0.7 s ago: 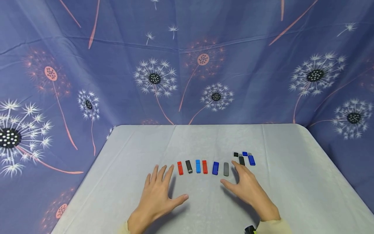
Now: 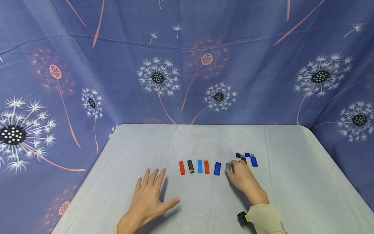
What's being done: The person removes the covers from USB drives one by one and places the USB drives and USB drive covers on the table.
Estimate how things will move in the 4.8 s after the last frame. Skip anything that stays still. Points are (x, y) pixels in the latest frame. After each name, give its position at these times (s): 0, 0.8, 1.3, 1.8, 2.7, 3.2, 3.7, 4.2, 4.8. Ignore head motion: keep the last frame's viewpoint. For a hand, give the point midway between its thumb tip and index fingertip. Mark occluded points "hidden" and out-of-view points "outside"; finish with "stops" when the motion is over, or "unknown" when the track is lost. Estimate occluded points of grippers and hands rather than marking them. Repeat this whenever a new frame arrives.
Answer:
gray USB drive: (228, 169) (231, 171) (229, 177) (225, 177) (224, 179) (223, 179) (223, 180) (223, 182) (226, 179)
gray USB cap: (228, 164) (229, 166) (223, 173) (219, 175) (216, 177) (215, 178) (215, 180) (215, 181) (207, 178)
left hand: (175, 185) (181, 182) (194, 180) (209, 177) (222, 176) (223, 181) (223, 184) (222, 186) (214, 182)
right hand: (233, 169) (236, 175) (231, 181) (228, 181) (226, 182) (224, 183) (221, 184) (222, 186) (231, 183)

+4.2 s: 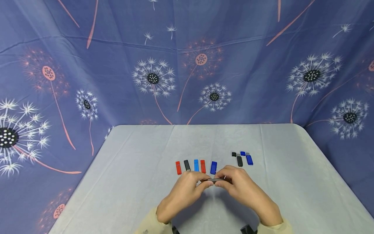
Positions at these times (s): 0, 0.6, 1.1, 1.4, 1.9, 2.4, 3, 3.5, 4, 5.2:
gray USB drive: (218, 180) (221, 178) (230, 172) (232, 169) (231, 163) (230, 155) (233, 148) (232, 150) (230, 159) (229, 160)
gray USB cap: (210, 179) (203, 177) (192, 169) (192, 166) (198, 162) (208, 152) (214, 143) (219, 147) (221, 154) (225, 154)
left hand: (218, 184) (209, 181) (199, 171) (199, 167) (204, 164) (214, 153) (221, 144) (225, 147) (227, 154) (229, 152)
right hand: (218, 185) (226, 182) (236, 176) (237, 173) (236, 167) (234, 157) (237, 147) (237, 152) (235, 161) (235, 163)

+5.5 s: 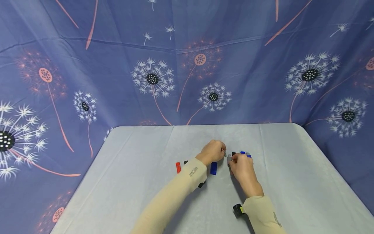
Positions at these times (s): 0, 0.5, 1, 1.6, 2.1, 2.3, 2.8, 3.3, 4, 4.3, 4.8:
left hand: (229, 151) (221, 152) (203, 165) (184, 174) (182, 176) (181, 177) (177, 178) (171, 179) (163, 178) stops
right hand: (235, 162) (235, 160) (236, 167) (246, 170) (239, 176) (237, 177) (231, 176) (222, 173) (218, 170) stops

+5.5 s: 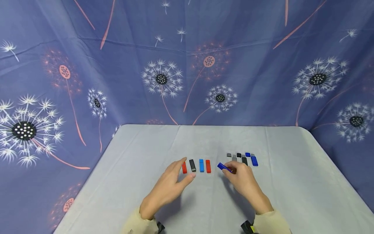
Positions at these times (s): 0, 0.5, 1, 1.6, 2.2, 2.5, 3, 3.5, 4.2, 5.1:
dark blue USB drive: (226, 169) (224, 169) (225, 172) (224, 175) (220, 178) (220, 179) (220, 180) (219, 181) (221, 183) (221, 186)
dark blue USB cap: (220, 166) (218, 166) (217, 171) (216, 176) (213, 178) (212, 177) (212, 179) (211, 181) (213, 183) (213, 186)
left hand: (194, 166) (214, 166) (224, 169) (223, 178) (223, 182) (221, 181) (222, 185) (220, 187) (221, 189) (220, 192)
right hand: (228, 171) (226, 171) (225, 174) (223, 179) (220, 181) (218, 182) (218, 183) (217, 185) (219, 188) (220, 191)

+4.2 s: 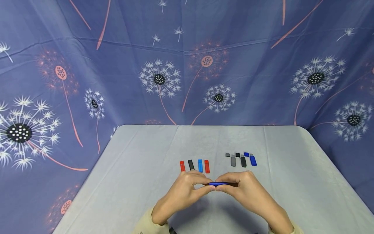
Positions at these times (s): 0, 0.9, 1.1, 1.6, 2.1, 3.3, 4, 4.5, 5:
dark blue USB drive: (219, 184) (220, 186) (219, 187) (220, 187) (220, 187) (219, 182) (220, 185) (221, 186) (240, 177)
dark blue USB cap: (212, 184) (211, 187) (211, 187) (211, 186) (211, 187) (210, 182) (212, 185) (212, 186) (196, 174)
right hand: (218, 189) (219, 192) (219, 192) (219, 192) (220, 191) (218, 189) (222, 193) (223, 196) unknown

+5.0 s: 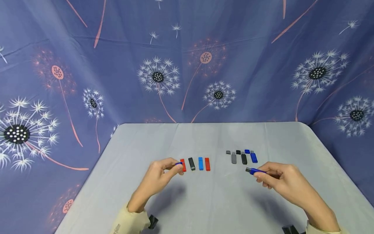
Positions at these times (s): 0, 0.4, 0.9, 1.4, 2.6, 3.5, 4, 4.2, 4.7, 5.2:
dark blue USB drive: (241, 175) (256, 167) (256, 162) (255, 156) (241, 150) (230, 151) (226, 153) (225, 155) stops
dark blue USB cap: (196, 173) (184, 165) (185, 157) (191, 150) (205, 141) (213, 146) (215, 148) (216, 149) (218, 152) (218, 152)

